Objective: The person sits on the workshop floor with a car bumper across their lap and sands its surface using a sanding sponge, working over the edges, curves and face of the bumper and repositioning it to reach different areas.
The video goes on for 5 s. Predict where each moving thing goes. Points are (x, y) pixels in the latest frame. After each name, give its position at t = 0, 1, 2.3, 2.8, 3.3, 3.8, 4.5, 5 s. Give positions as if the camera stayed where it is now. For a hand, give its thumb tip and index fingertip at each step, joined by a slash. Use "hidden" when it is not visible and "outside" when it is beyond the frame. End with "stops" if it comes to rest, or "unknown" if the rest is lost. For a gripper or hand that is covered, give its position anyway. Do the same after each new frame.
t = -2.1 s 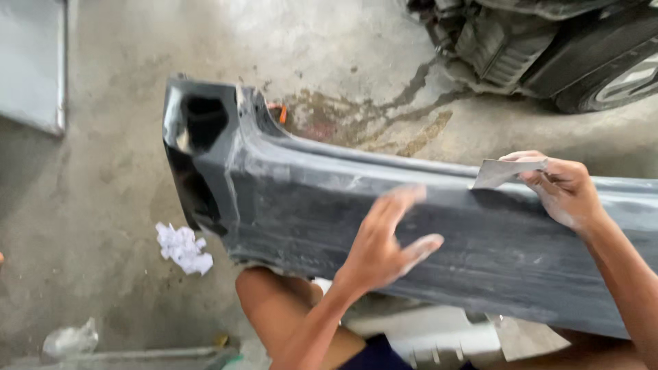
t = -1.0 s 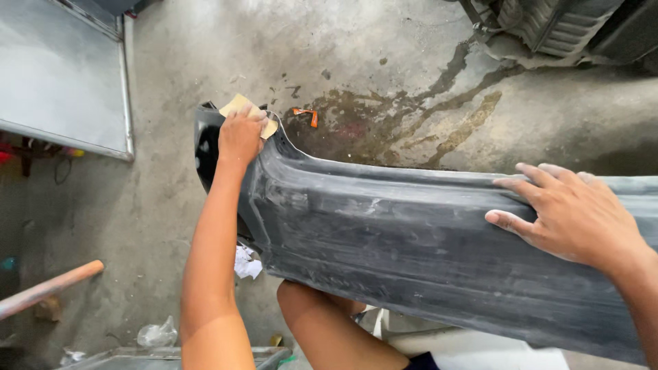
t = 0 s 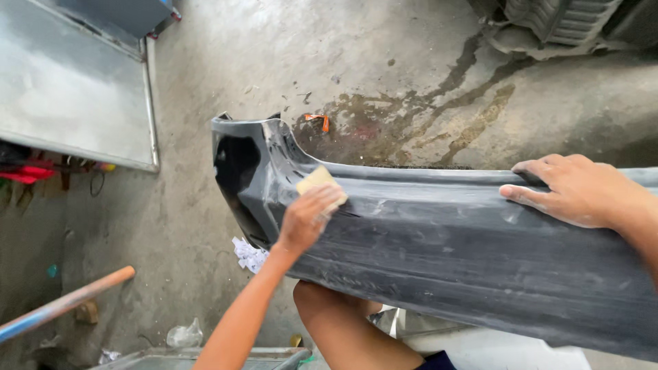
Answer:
dark grey car bumper: (463, 250) (476, 252) (565, 292) (541, 255) (561, 283) (532, 274) (494, 267) (482, 261)
folded tan and grey sandpaper: (320, 185) (306, 173) (521, 187) outside (567, 202) (653, 182) (597, 188) outside
left hand: (331, 207)/(338, 192) (317, 181)/(312, 181) (490, 189)/(491, 178) (401, 176)/(395, 175) (400, 182)/(386, 181) (414, 183)/(393, 188) (420, 186)/(394, 193) (423, 185)/(399, 193)
right hand: (506, 194)/(523, 171) (511, 191)/(525, 174) (532, 189)/(507, 162) outside (588, 238)/(566, 215) (657, 222)/(613, 200) (600, 226)/(551, 208) outside

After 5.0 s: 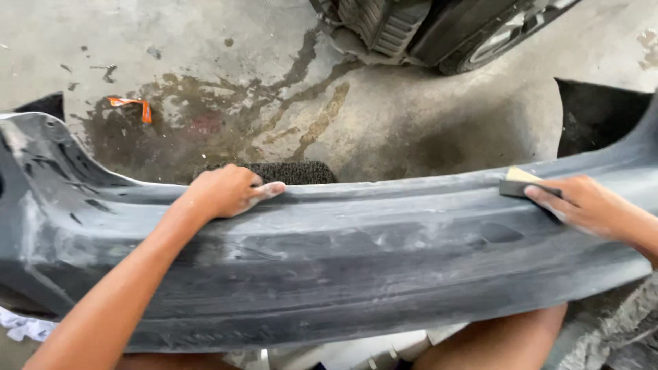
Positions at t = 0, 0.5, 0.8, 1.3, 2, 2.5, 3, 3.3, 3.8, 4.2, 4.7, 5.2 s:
dark grey car bumper: (339, 262) (344, 244) (353, 231) (401, 242) (522, 228) (583, 203) (586, 206) (582, 206) (592, 204) (585, 217) (516, 229) (574, 220)
folded tan and grey sandpaper: (522, 183) (245, 176) (545, 159) (425, 157) (452, 179) (573, 168) (568, 161) (502, 169) (597, 146) (417, 174) (490, 170) (527, 173)
left hand: (275, 190)/(249, 200) (246, 131)/(254, 168) (261, 134)/(264, 163) (323, 160)/(323, 126) (432, 182)/(465, 178) (549, 161)/(571, 166) (551, 162)/(581, 161) (487, 174)/(505, 170) (575, 154)/(599, 152) (406, 185)/(434, 181) (478, 175)/(489, 173) (507, 174)/(537, 175)
right hand: (503, 194)/(497, 189) (252, 218)/(249, 217) (541, 168)/(524, 162) (442, 152)/(445, 161) (525, 189)/(524, 186) (526, 196)/(524, 186) (521, 197)/(523, 185) (515, 200)/(520, 187) (513, 198)/(519, 186) (512, 200)/(521, 187) (526, 200)/(525, 189) (519, 201)/(525, 190)

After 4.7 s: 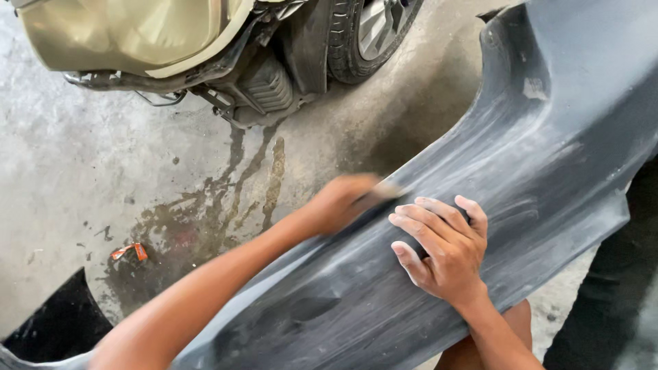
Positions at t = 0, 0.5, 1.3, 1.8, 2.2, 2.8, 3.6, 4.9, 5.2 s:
dark grey car bumper: (396, 277) (464, 231) (494, 207) (498, 203) (499, 200) (506, 211) (497, 210) (496, 211) (487, 214)
folded tan and grey sandpaper: (383, 192) (430, 171) (480, 107) (469, 110) (510, 46) (523, 5) (525, 14) (504, 115) outside
left hand: (373, 205)/(386, 195) (412, 182)/(440, 169) (463, 93)/(469, 93) (450, 106)/(479, 104) (495, 77)/(493, 77) (535, 32)/(529, 41) (507, 43)/(518, 36) (479, 120)/(506, 109) (485, 16)/(487, 4)
right hand: (390, 238)/(394, 219) (385, 243)/(393, 222) (372, 250)/(377, 225) (373, 249)/(378, 226) (372, 249)/(377, 226) (369, 254)/(375, 230) (356, 248)/(364, 229) stops

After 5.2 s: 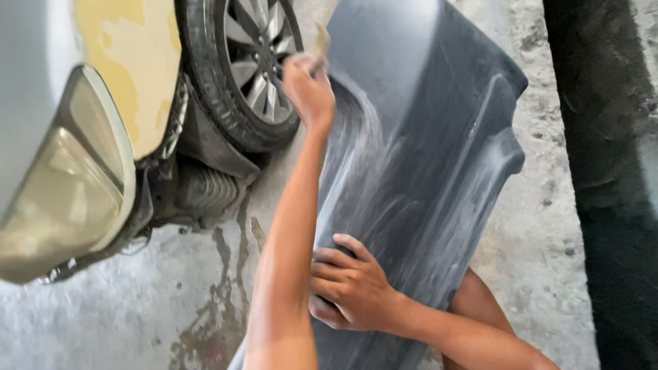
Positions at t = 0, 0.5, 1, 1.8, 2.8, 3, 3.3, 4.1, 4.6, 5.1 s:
dark grey car bumper: (401, 211) (393, 231) (334, 344) outside (299, 353) outside (268, 345) (261, 347) outside (243, 363)
folded tan and grey sandpaper: (320, 43) (345, 144) outside outside outside outside outside outside outside outside
left hand: (321, 62)/(317, 54) (341, 166)/(345, 153) outside outside outside outside outside outside outside outside
right hand: (311, 301)/(306, 284) (305, 298)/(300, 286) (326, 265)/(324, 253) outside/(250, 348) (329, 337)/(290, 318) (354, 201)/(355, 164) outside (316, 342)/(331, 330) outside (342, 321)/(342, 288)

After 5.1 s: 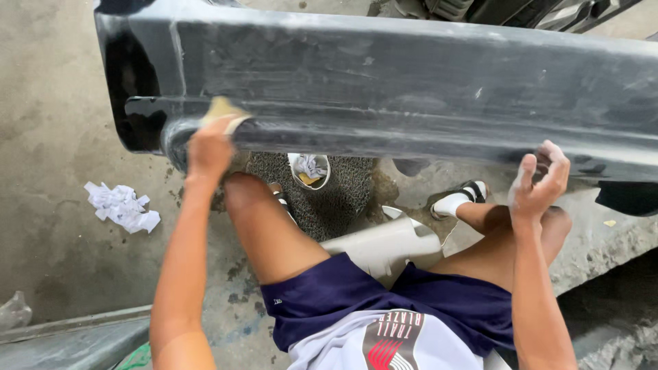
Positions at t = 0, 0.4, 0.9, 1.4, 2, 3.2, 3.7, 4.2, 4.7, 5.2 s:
dark grey car bumper: (401, 87) (398, 86) (407, 90) (407, 89) (402, 93) (408, 99) (405, 90) (411, 95) (392, 89) (402, 93)
folded tan and grey sandpaper: (226, 114) (422, 121) (223, 103) (419, 112) (281, 118) (316, 115) (421, 118) (244, 102) (459, 108) (210, 99)
left hand: (238, 130)/(250, 117) (419, 133)/(426, 129) (232, 114)/(237, 99) (415, 119)/(421, 116) (268, 118)/(283, 109) (311, 117)/(317, 116) (404, 116)/(404, 119) (251, 102)/(256, 101) (503, 119)/(499, 121) (218, 93)/(222, 90)
right hand: (525, 150)/(541, 141) (508, 140)/(522, 134) (511, 145)/(516, 141) (513, 144)/(518, 137) (507, 152)/(511, 143) (501, 158)/(504, 151) (509, 151)/(514, 141) (508, 152)/(512, 143) (514, 142)/(518, 131) (513, 145)/(517, 137)

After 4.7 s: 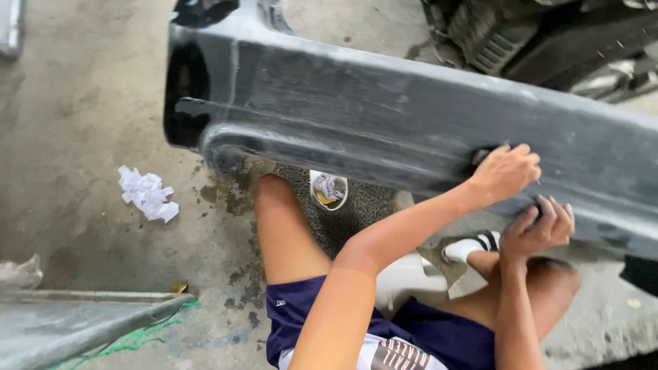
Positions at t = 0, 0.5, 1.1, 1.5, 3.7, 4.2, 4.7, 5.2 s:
dark grey car bumper: (422, 128) (431, 134) (470, 157) (516, 159) (463, 137) (421, 134) (390, 123) (357, 124)
folded tan and grey sandpaper: (485, 157) (252, 109) (417, 155) (564, 198) hidden hidden (262, 167) (234, 143)
left hand: (528, 175)/(524, 176) (260, 105)/(264, 104) (411, 154)/(424, 154) (557, 193)/(566, 197) unknown
right hand: (537, 199)/(543, 189) (536, 202)/(541, 194) (506, 208)/(517, 201) (499, 203)/(510, 202) (600, 220)/(559, 204) (505, 200)/(488, 185) (459, 185)/(444, 173) (406, 181)/(390, 171)

